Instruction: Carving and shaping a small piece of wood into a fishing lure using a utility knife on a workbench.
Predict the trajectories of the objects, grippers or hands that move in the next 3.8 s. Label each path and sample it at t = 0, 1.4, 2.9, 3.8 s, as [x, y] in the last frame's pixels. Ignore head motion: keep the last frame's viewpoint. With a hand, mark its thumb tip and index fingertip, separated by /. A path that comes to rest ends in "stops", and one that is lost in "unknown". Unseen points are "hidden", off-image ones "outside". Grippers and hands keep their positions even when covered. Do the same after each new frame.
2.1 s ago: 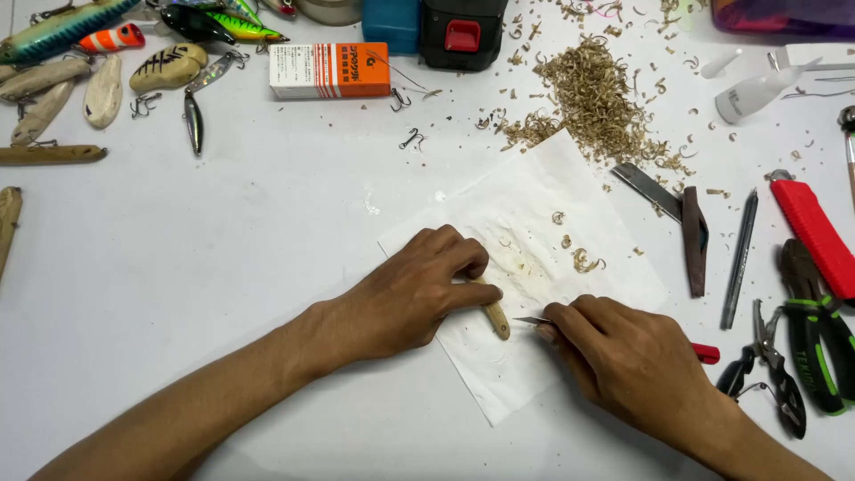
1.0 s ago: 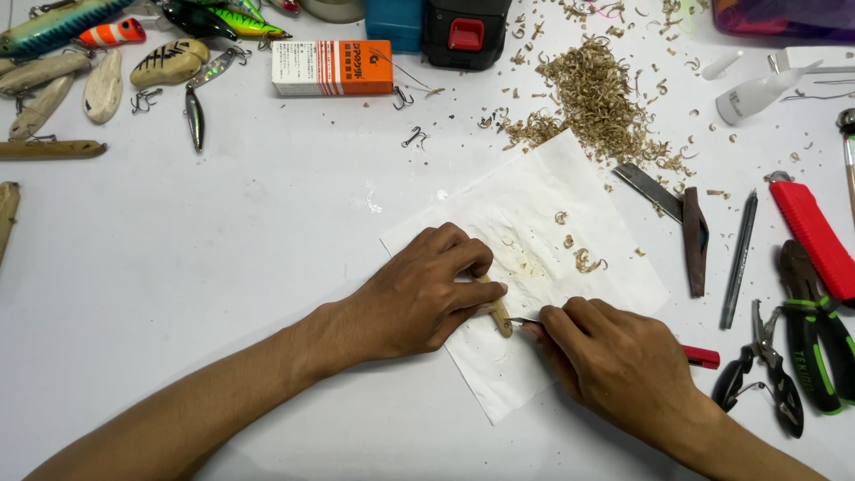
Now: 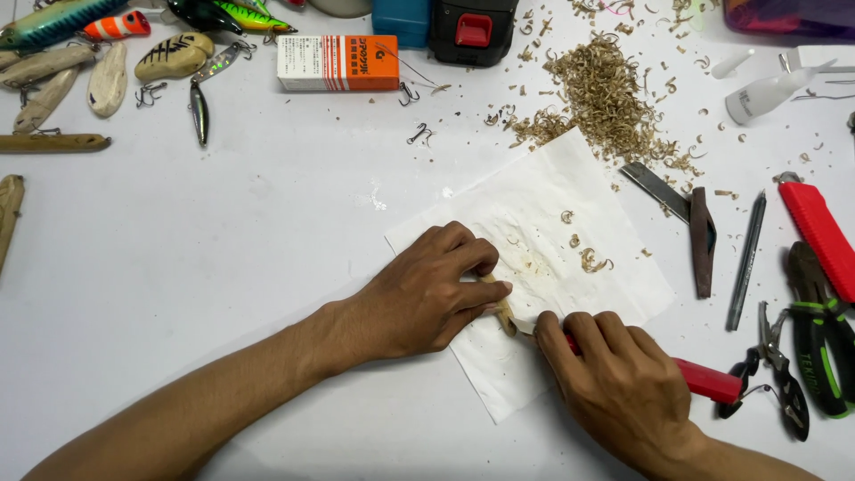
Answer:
right hand: [550, 318]/[560, 326] [548, 324]/[570, 361] [566, 331]/[565, 349] [545, 331]/[573, 333]

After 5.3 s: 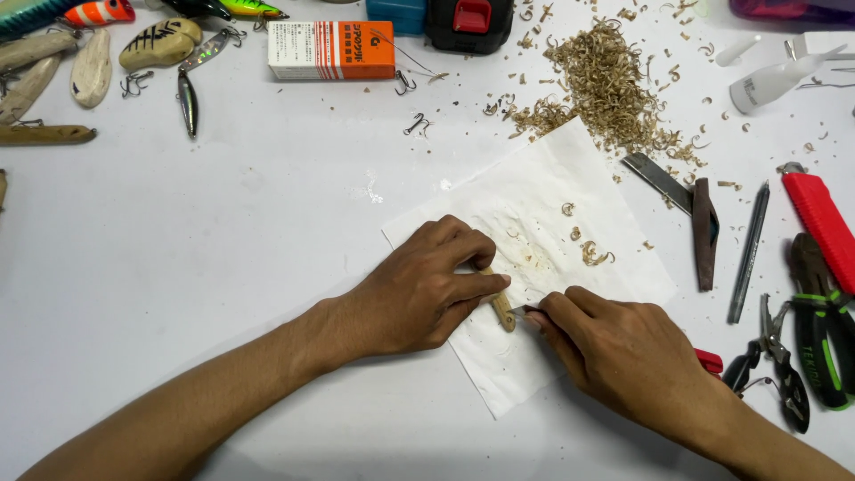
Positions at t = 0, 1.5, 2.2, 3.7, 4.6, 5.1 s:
left hand: [491, 291]/[508, 285] [506, 306]/[486, 301] [507, 305]/[484, 303] [503, 303]/[492, 293] [501, 299]/[484, 300] [503, 299]/[484, 300]
right hand: [536, 326]/[561, 323] [546, 311]/[581, 326] stops

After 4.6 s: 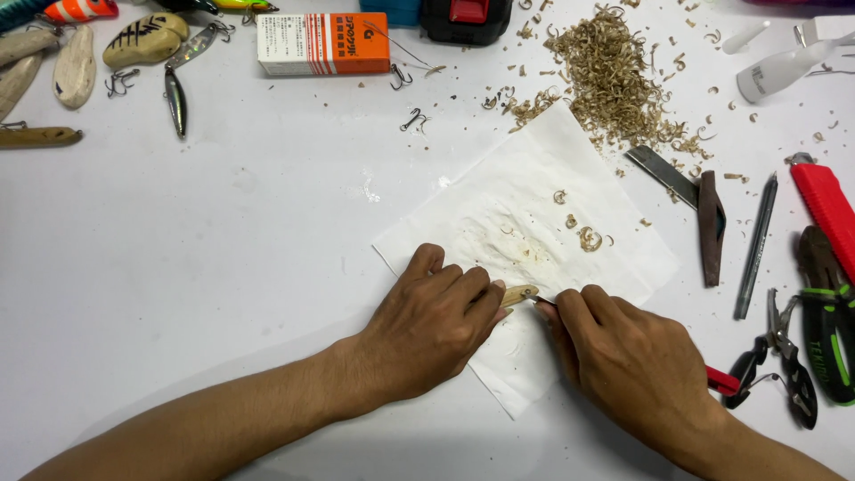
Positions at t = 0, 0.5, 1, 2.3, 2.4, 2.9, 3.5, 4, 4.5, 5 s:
red utility knife: [632, 341] [632, 341] [633, 353] [634, 340] [634, 341] [634, 339] [637, 344] [632, 346] [630, 337] [655, 332]
right hand: [547, 313]/[579, 325] [545, 312]/[580, 327] [583, 314]/[574, 336] [547, 313]/[582, 323] [545, 313]/[583, 323] [545, 313]/[582, 322] [546, 313]/[582, 328] [541, 314]/[580, 326] [547, 314]/[575, 315] [568, 310]/[611, 323]

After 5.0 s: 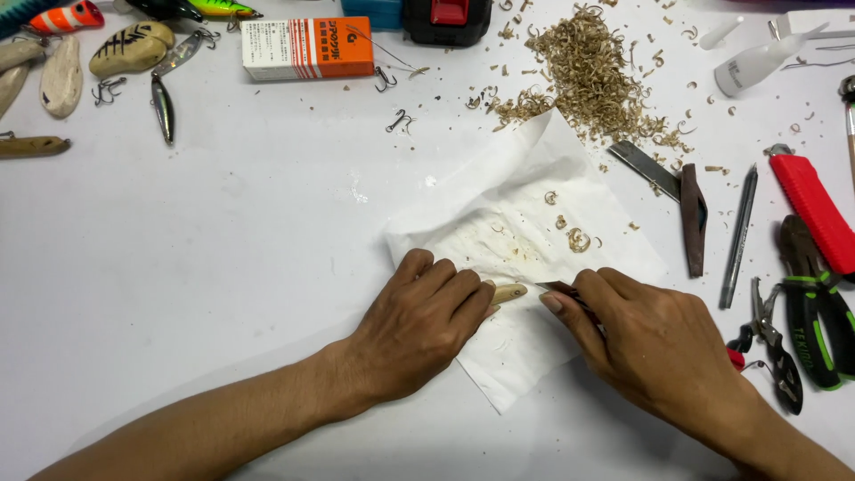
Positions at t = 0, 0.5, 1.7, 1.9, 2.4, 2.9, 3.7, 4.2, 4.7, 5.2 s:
red utility knife: [637, 322] [635, 318] [616, 338] [618, 336] [619, 337] [626, 326] [590, 303] [589, 313] [613, 305] [615, 320]
left hand: [489, 286]/[472, 304] [477, 279]/[474, 289] [490, 290]/[472, 299] [491, 292]/[473, 299] [490, 291]/[472, 300] [493, 293]/[470, 300] [485, 283]/[480, 295] [495, 299]/[498, 284] [501, 304]/[507, 288] [490, 288]/[478, 292]
right hand: [553, 303]/[595, 314] [552, 303]/[580, 297] [532, 311]/[563, 319] [535, 308]/[566, 320] [571, 315]/[562, 323] [551, 295]/[580, 304] [540, 298]/[568, 302] [543, 315]/[572, 322] [558, 301]/[547, 286] [539, 297]/[569, 301]

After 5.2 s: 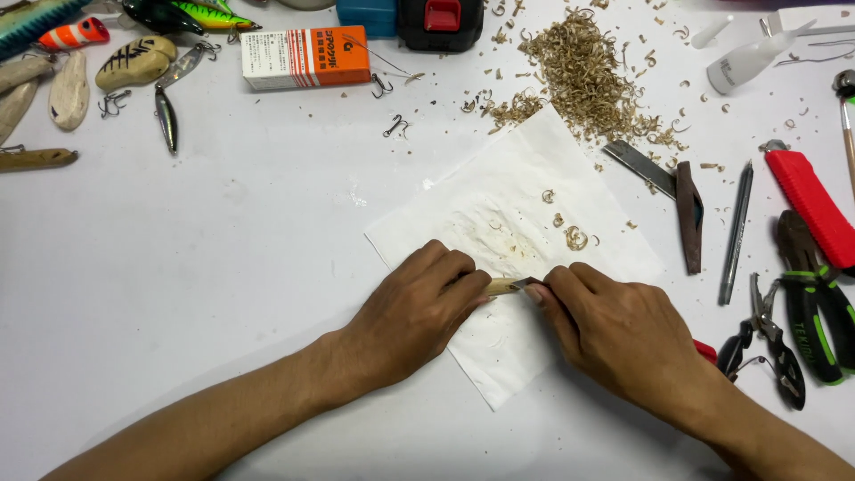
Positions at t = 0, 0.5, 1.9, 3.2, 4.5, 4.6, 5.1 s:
small wooden lure blank: [493, 287] [492, 285] [490, 283] [493, 287] [503, 290] [503, 291] [524, 290]
red utility knife: [612, 318] [610, 321] [607, 329] [625, 307] [618, 332] [614, 333] [631, 338]
left hand: [487, 288]/[475, 292] [487, 287]/[473, 291] [486, 286]/[467, 296] [487, 291]/[480, 289] [496, 293]/[514, 280] [499, 296]/[517, 280] [514, 305]/[521, 279]
right hand: [537, 297]/[567, 300] [529, 298]/[561, 303] [528, 296]/[559, 307] [548, 292]/[563, 274] [558, 299]/[540, 284] [556, 297]/[539, 291] [579, 289]/[561, 293]

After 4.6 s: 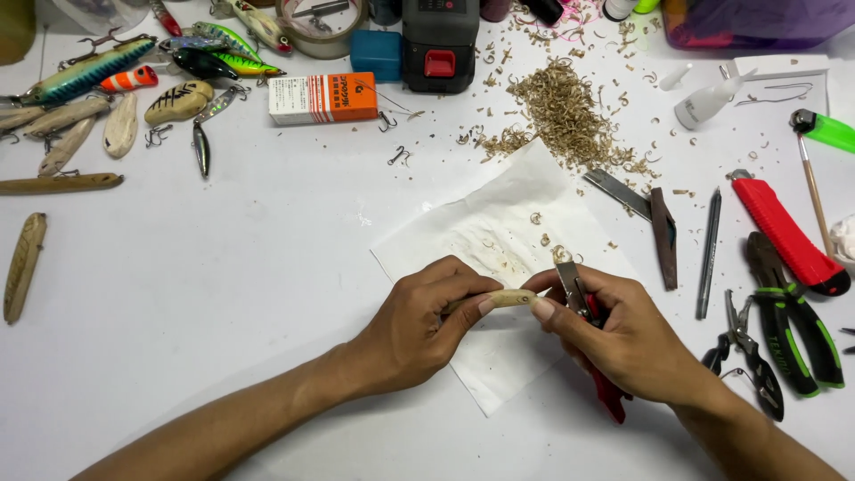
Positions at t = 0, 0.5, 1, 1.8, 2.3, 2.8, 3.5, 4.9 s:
small wooden lure blank: [492, 299] [510, 298] [533, 300] [560, 259] [568, 268] [558, 271] [556, 275] [503, 313]
red utility knife: [590, 337] [606, 341] [626, 338] [640, 303] [661, 312] [651, 316] [649, 321] [605, 306]
left hand: [486, 301]/[504, 289] [500, 310]/[507, 287] [532, 316]/[539, 290] unknown
right hand: [538, 304]/[525, 301] [559, 297]/[544, 302] [567, 313]/[545, 292] [594, 268]/[589, 255] [607, 293]/[609, 275] [604, 276]/[590, 271] [609, 274]/[577, 269] [575, 304]/[559, 277]

